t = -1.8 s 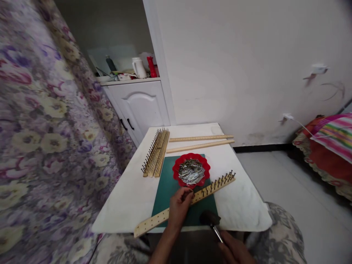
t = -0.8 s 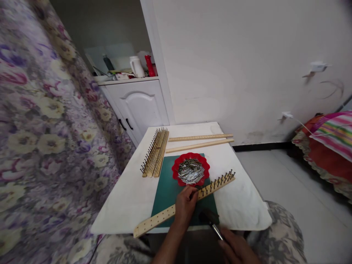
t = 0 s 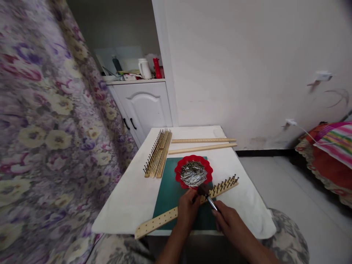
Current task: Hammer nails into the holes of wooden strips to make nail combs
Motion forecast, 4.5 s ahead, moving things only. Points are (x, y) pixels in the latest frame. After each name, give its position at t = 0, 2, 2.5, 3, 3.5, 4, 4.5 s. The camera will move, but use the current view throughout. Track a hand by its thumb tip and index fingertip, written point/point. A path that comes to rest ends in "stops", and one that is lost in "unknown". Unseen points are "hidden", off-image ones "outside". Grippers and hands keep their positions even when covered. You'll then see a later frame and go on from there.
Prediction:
hammer with metal shaft: (211, 202) (217, 229) (219, 231) (221, 233) (223, 230) (223, 230) (215, 204)
steel nail: hidden (190, 180) (199, 205) (203, 213) (201, 196) stops
left hand: (200, 196)/(201, 199) (192, 182)/(192, 178) (198, 203)/(196, 206) (201, 217)/(204, 218) (202, 197)/(201, 201) (201, 198)/(203, 202) (203, 199)/(203, 205)
right hand: (214, 209)/(214, 216) (220, 240)/(215, 237) (222, 242)/(218, 246) (224, 246)/(218, 245) (226, 243)/(217, 237) (227, 242)/(221, 242) (218, 213)/(216, 220)

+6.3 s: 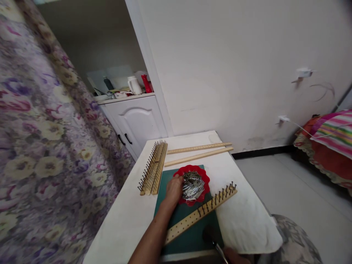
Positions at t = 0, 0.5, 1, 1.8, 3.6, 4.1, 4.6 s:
steel nail: hidden hidden (183, 220) (194, 212) hidden hidden hidden
left hand: (181, 183)/(184, 185) (183, 191)/(186, 192) (181, 219)/(183, 222) (192, 215)/(194, 218) (179, 202)/(181, 203) (181, 187)/(182, 188) (181, 192)/(182, 194)

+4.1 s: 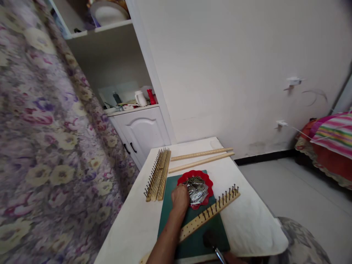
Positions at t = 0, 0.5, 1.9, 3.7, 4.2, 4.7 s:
steel nail: hidden (185, 192) (201, 218) hidden hidden hidden
left hand: (185, 191)/(187, 192) (186, 195)/(187, 197) (201, 219)/(202, 222) (186, 194)/(188, 194) (187, 181)/(188, 181) (185, 184)/(185, 186)

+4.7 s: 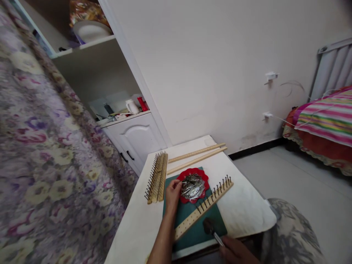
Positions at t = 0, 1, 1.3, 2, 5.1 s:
hammer with metal shaft: (216, 236) (218, 242) (220, 250) (221, 248) hidden
steel nail: (181, 181) (194, 229) (203, 241) (191, 212) hidden
left hand: (182, 182)/(182, 184) (193, 228)/(190, 231) (205, 241)/(202, 243) (191, 213)/(191, 213) (182, 182)/(184, 182)
right hand: (219, 248)/(219, 255) (220, 255)/outside outside (224, 261)/outside unknown

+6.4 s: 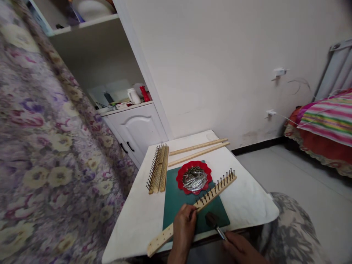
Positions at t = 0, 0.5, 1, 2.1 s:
hammer with metal shaft: (219, 230) (219, 230) (218, 224) (209, 206)
right hand: (222, 241)/(223, 254) (223, 242)/(222, 252) (220, 234)/(221, 245) (209, 213)/(216, 225)

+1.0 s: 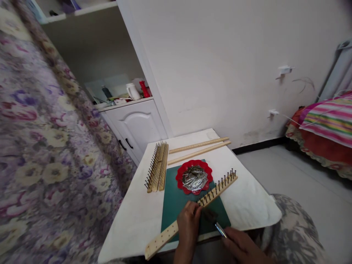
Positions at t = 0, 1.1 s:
hammer with metal shaft: (219, 227) (210, 208)
right hand: (221, 238)/(222, 249) (211, 216)/(218, 228)

